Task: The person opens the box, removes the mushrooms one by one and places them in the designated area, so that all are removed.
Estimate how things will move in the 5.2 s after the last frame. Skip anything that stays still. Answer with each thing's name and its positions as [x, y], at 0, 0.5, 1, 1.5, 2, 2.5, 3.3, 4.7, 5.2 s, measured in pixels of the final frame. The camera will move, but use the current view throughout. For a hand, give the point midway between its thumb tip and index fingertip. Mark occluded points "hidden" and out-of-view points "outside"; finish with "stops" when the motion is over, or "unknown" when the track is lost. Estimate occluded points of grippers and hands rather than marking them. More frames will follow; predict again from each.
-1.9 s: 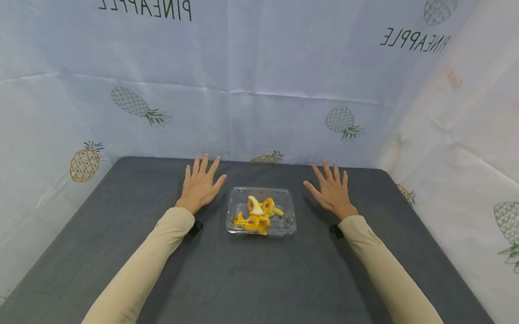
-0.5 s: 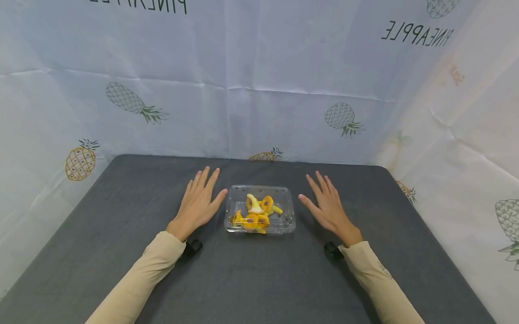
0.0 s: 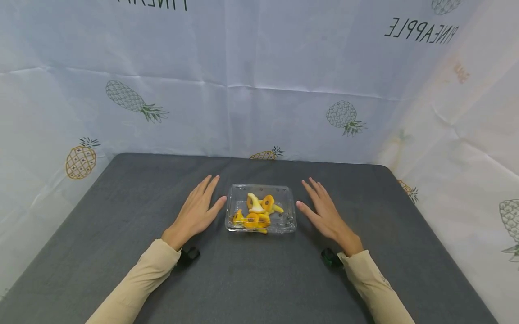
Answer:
left hand: [220, 188] [224, 198] [228, 207] [226, 209] [227, 218] [226, 232] [226, 233] [227, 232] [227, 222]
right hand: [301, 192] [295, 200] [290, 208] [289, 211] unknown

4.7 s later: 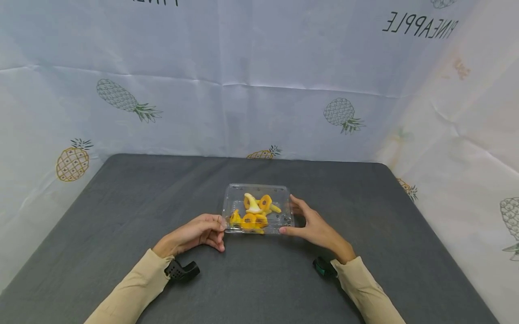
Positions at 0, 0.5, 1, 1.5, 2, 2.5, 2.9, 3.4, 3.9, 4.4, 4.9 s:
left hand: [223, 234] [223, 224] [223, 211] [229, 211] [230, 212] unknown
right hand: [285, 213] [285, 213] [285, 212] [285, 213] [286, 214] [289, 217] [291, 225] [292, 234] stops

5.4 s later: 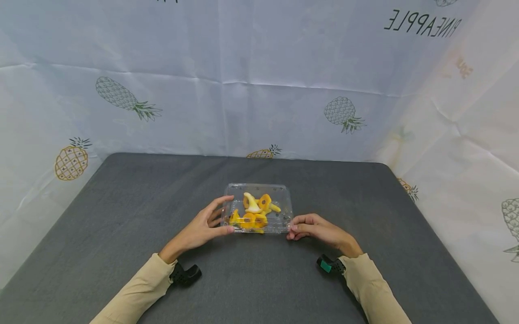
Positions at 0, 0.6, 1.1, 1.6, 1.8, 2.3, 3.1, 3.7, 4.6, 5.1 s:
right hand: [290, 233] [289, 234] [289, 233] [290, 235] [290, 235] [290, 233] [291, 226] [291, 213] [289, 213] [290, 208]

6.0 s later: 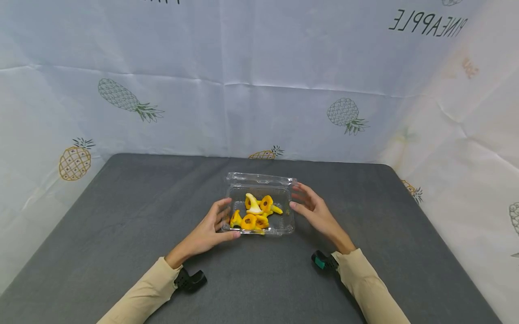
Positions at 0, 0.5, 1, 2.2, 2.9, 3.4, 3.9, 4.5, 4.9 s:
right hand: [293, 194] [290, 189] [286, 191] [276, 193] [261, 205] [256, 207] stops

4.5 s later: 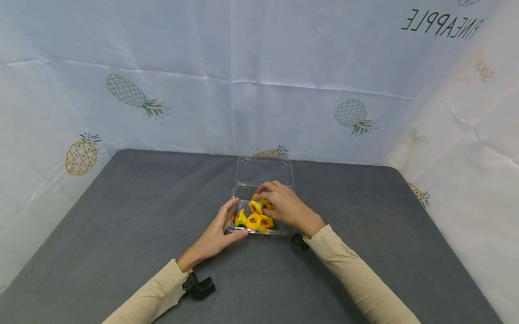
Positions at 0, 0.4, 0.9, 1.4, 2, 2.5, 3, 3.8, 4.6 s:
yellow chanterelle mushroom: [258, 206] [259, 205] [262, 205] [266, 210] [263, 211] [264, 208] [283, 200] [312, 189] [322, 191]
right hand: [258, 207] [261, 206] [264, 209] [267, 213] [260, 213] [261, 210] [282, 202] [312, 190] [323, 190]

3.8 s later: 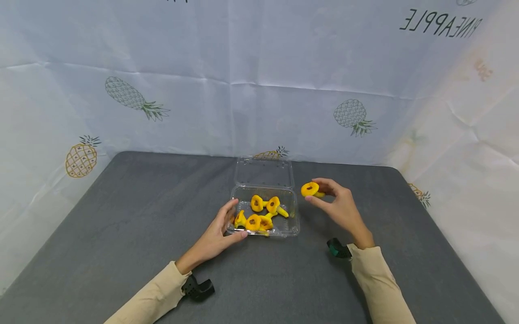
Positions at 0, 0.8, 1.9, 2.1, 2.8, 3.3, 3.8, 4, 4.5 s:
yellow chanterelle mushroom: [311, 190] [321, 192] [333, 194] stops
right hand: [311, 191] [322, 191] [333, 194] [334, 195] [338, 196] stops

